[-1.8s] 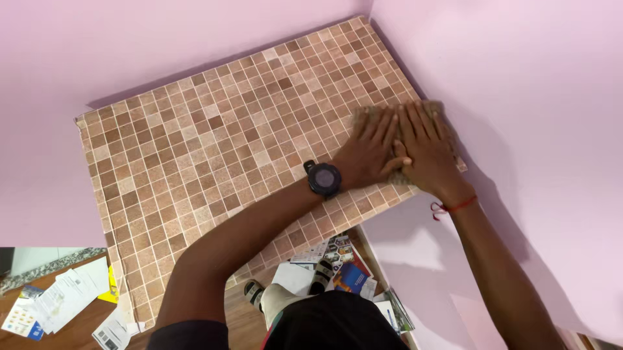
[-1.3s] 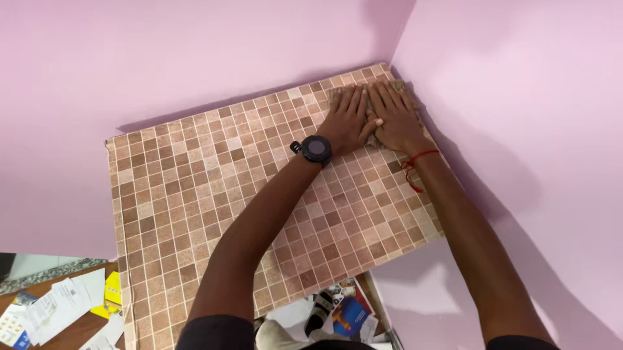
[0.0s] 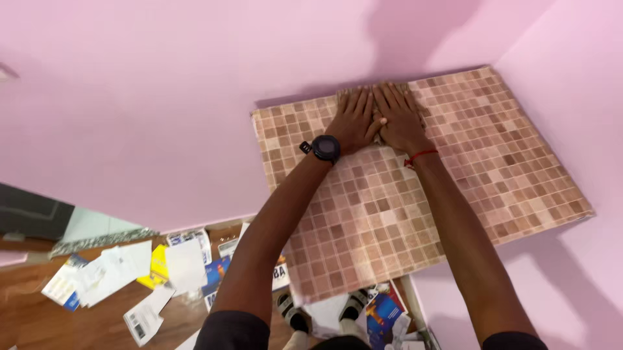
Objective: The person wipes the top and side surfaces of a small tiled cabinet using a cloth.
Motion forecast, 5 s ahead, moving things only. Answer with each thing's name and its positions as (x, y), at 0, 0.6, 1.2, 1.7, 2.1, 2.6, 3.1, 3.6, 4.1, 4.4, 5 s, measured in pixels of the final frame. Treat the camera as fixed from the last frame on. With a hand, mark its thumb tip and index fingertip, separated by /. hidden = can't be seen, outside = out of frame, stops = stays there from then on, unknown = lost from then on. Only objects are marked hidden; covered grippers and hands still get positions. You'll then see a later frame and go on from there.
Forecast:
brown striped cleaning cloth: (378, 113) (289, 123) (272, 163) (287, 262) (292, 273) (367, 239) (470, 206) (534, 200) (487, 137) (467, 110) (460, 97)
left hand: (383, 120)/(370, 92) (289, 131)/(277, 102) (270, 181)/(253, 146) (293, 295)/(270, 239) (301, 314)/(276, 257) (387, 280)/(357, 226) (487, 236)/(459, 186) (548, 228)/(521, 177) (501, 151)/(478, 114) (480, 121)/(459, 91) (471, 107)/(453, 78)
right hand: (377, 115)/(376, 88) (289, 124)/(284, 97) (265, 169)/(260, 135) (279, 268)/(274, 226) (280, 287)/(279, 241) (363, 254)/(359, 213) (466, 213)/(466, 177) (531, 204)/(534, 170) (483, 138)/(484, 109) (466, 113)/(466, 85) (457, 101)/(459, 72)

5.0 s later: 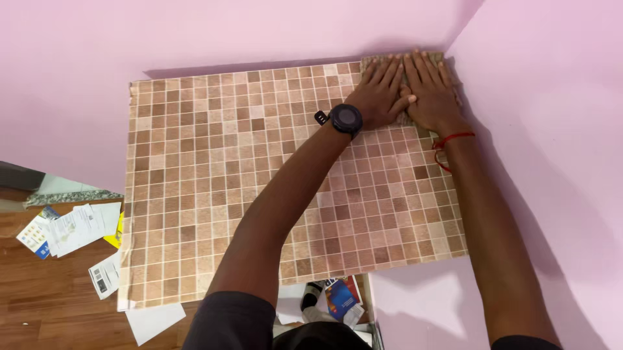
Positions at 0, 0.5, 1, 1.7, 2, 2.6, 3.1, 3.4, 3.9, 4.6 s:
brown striped cleaning cloth: (407, 86) (345, 89) (228, 91) (213, 176) (233, 267) (253, 225) (262, 107) (261, 92) (282, 168) (305, 220)
left hand: (414, 97)/(401, 63) (346, 99)/(339, 67) (224, 104)/(214, 70) (214, 199)/(202, 149) (241, 319)/(223, 249) (258, 258)/(240, 200) (261, 124)/(251, 85) (261, 105)/(252, 72) (286, 194)/(275, 143) (313, 255)/(295, 196)
right hand: (404, 89)/(409, 56) (340, 88)/(345, 59) (225, 96)/(224, 63) (209, 185)/(208, 144) (225, 281)/(229, 235) (248, 228)/(249, 187) (257, 110)/(258, 77) (258, 92)/(258, 64) (276, 171)/(279, 134) (303, 225)/(305, 186)

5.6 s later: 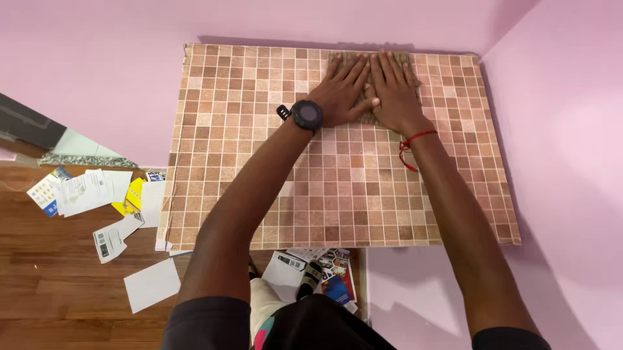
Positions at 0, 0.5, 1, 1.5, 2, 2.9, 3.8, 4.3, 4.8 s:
brown striped cleaning cloth: (372, 85) (400, 192) (425, 235) (427, 120) (419, 89) (406, 100) (228, 112) (209, 115) (166, 112)
left hand: (377, 100)/(367, 61) (407, 221)/(399, 165) (435, 282)/(422, 215) (435, 137)/(428, 98) (428, 102)/(419, 67) (410, 114)/(407, 81) (213, 139)/(231, 88) (188, 139)/(217, 90) (146, 112)/(183, 92)
right hand: (369, 86)/(374, 57) (397, 197)/(407, 158) (420, 246)/(430, 203) (423, 120)/(432, 90) (417, 86)/(425, 61) (404, 101)/(414, 73) (226, 118)/(245, 84) (205, 119)/(236, 94) unknown

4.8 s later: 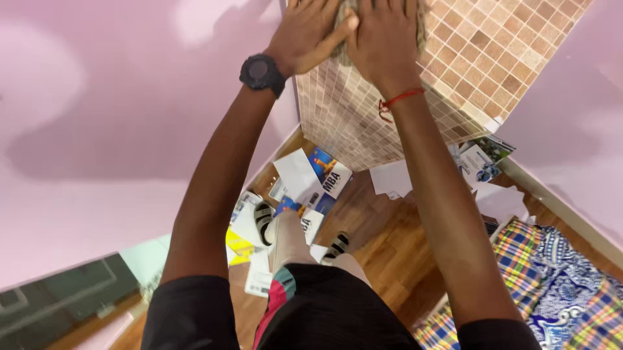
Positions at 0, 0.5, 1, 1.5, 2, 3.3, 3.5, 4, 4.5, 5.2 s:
brown striped cleaning cloth: (355, 17) (344, 45) (345, 52) (344, 64) (292, 84) (332, 12) (328, 51) (331, 98) (333, 88) (329, 128)
left hand: (351, 25)/outside (338, 60)/(341, 17) (340, 67)/(338, 28) (328, 89)/(335, 56) (275, 94)/(278, 67) (314, 45)/(314, 6) (322, 67)/(320, 32) (328, 109)/(329, 85) (327, 98)/(330, 71) (327, 135)/(328, 115)

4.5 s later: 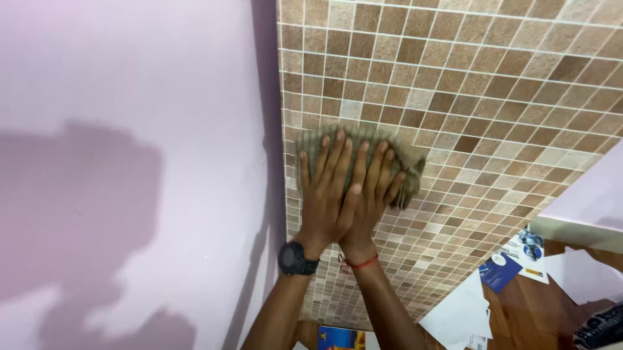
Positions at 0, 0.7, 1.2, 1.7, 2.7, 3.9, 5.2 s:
brown striped cleaning cloth: (357, 167) (343, 243) (504, 20) (568, 44) (509, 120) (480, 184) (484, 169)
left hand: (355, 184)/(347, 145) (345, 255)/(336, 225) unknown
right hand: (338, 177)/(367, 149) (339, 254)/(347, 228) (502, 15)/outside (550, 39)/(569, 22) (487, 116)/(541, 78) (463, 185)/(507, 152) (469, 173)/(514, 137)

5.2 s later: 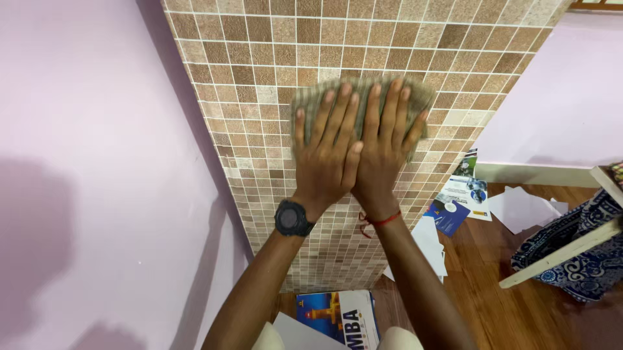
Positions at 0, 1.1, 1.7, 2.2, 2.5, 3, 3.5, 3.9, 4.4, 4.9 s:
brown striped cleaning cloth: (361, 121) (368, 106) (358, 211) (390, 161) (399, 140) (398, 147) (376, 219) (373, 222) (362, 249) (369, 228)
left hand: (355, 140)/(352, 99) (365, 132)/(358, 83) (355, 223)/(354, 195) (388, 178)/(387, 140) (391, 162)/(389, 126) (392, 171)/(392, 137) (373, 235)/(372, 211) (372, 239)/(367, 211) (362, 261)/(362, 240) (365, 243)/(364, 219)
right hand: (351, 126)/(378, 89) (359, 112)/(393, 71) (354, 212)/(374, 191) (382, 162)/(415, 133) (396, 147)/(423, 116) (390, 152)/(425, 128) (372, 224)/(395, 208) (367, 226)/(389, 209) (362, 250)/(381, 238) (367, 227)/(386, 215)

